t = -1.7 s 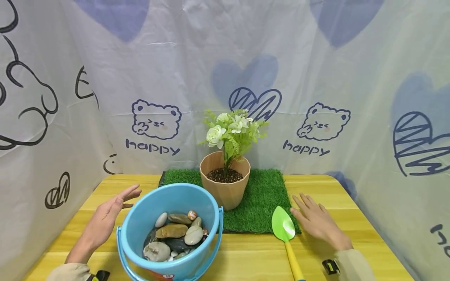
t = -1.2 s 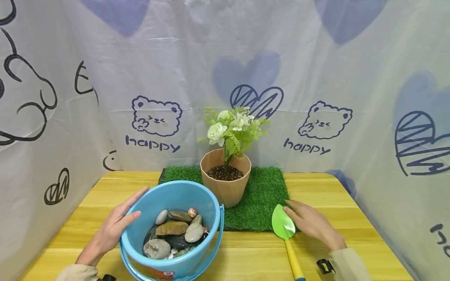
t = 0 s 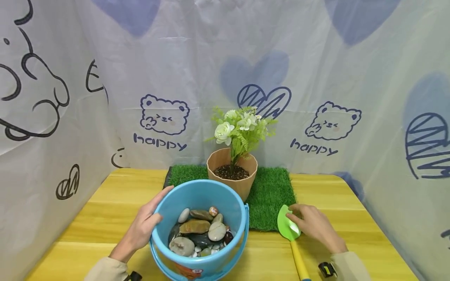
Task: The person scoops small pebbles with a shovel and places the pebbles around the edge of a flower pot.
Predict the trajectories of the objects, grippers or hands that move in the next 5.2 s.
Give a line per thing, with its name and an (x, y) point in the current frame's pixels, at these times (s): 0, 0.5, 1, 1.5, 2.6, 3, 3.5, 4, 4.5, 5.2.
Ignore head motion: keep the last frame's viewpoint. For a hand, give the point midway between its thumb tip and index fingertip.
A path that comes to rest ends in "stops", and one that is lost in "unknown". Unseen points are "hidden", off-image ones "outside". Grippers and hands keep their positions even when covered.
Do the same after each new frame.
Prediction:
blue plastic bucket: (198, 229) (219, 229) (232, 230) stops
green shovel with yellow handle: (292, 238) (292, 238) (292, 238) (292, 238) (293, 195) (279, 188) (267, 187) (252, 202) (248, 211) (236, 217)
left hand: (168, 197) (188, 195) (201, 196) stops
right hand: (283, 208) (286, 219) (290, 234) (290, 249) (294, 203) (283, 195) (273, 194) (264, 203) (258, 210) (246, 213)

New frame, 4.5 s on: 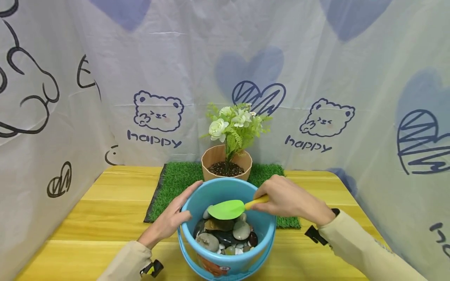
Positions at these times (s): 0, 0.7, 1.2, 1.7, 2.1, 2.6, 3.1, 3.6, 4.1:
green shovel with yellow handle: (242, 208) (230, 214) (229, 213) (233, 212) (237, 205) (237, 203) (238, 198) stops
small light gray pebble: (207, 213) (207, 213) (210, 212) (209, 211) (214, 204) (214, 201) (214, 198) stops
right hand: (252, 207) (240, 209) (238, 207) (244, 209) (248, 205) (249, 200) (248, 193) (249, 191) (251, 192)

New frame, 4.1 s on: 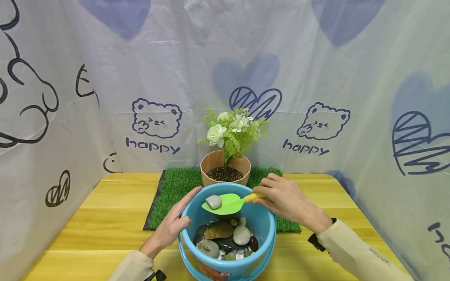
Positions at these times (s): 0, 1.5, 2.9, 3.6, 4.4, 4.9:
green shovel with yellow handle: (240, 201) (245, 171) (233, 173) (230, 174) (231, 174) (234, 174)
small light gray pebble: (214, 201) (221, 168) (216, 171) (212, 173) stops
right hand: (251, 196) (254, 170) (237, 170) (236, 174) (237, 171) (240, 173)

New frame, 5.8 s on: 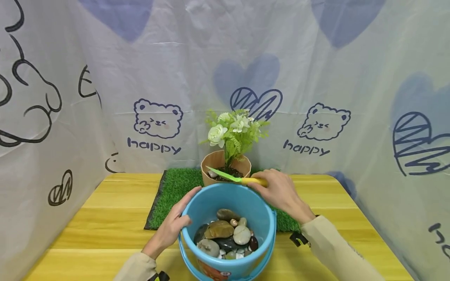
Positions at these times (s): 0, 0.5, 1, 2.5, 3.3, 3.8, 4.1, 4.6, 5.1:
green shovel with yellow handle: (237, 180) (238, 186) (239, 194) (246, 211) (244, 215) (243, 217) (242, 218) (240, 216) (238, 210)
oblong gray-brown pebble: (226, 215) (226, 215) (226, 215) (226, 215) (226, 215) (225, 212) (225, 215) (222, 213) (218, 208)
right hand: (247, 180) (247, 186) (249, 195) (255, 208) (254, 208) (251, 209) (251, 212) (251, 214) (247, 208)

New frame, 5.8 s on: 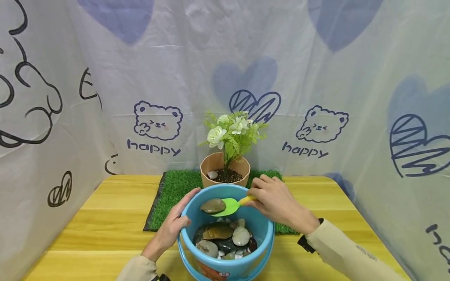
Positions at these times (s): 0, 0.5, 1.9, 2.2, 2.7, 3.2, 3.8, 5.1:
green shovel with yellow handle: (236, 205) (237, 202) (243, 195) (246, 186) (245, 175) (239, 173) (236, 174) (242, 172)
oblong gray-brown pebble: (213, 206) (213, 204) (217, 192) (220, 182) (222, 169) (219, 171) (220, 179) (219, 180)
right hand: (244, 199) (244, 198) (250, 192) (252, 184) (249, 174) (243, 171) (240, 170) (247, 169)

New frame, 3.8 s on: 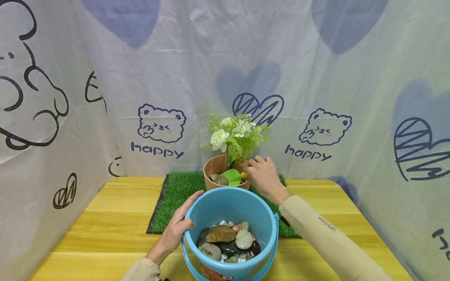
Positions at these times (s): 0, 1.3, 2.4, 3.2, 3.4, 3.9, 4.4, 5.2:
green shovel with yellow handle: (239, 176) (244, 174) (245, 177) (240, 190) (240, 196) (240, 205) (241, 206) (243, 219)
right hand: (243, 173) (250, 171) (252, 178) (248, 192) (248, 197) (248, 204) (249, 207) (254, 217)

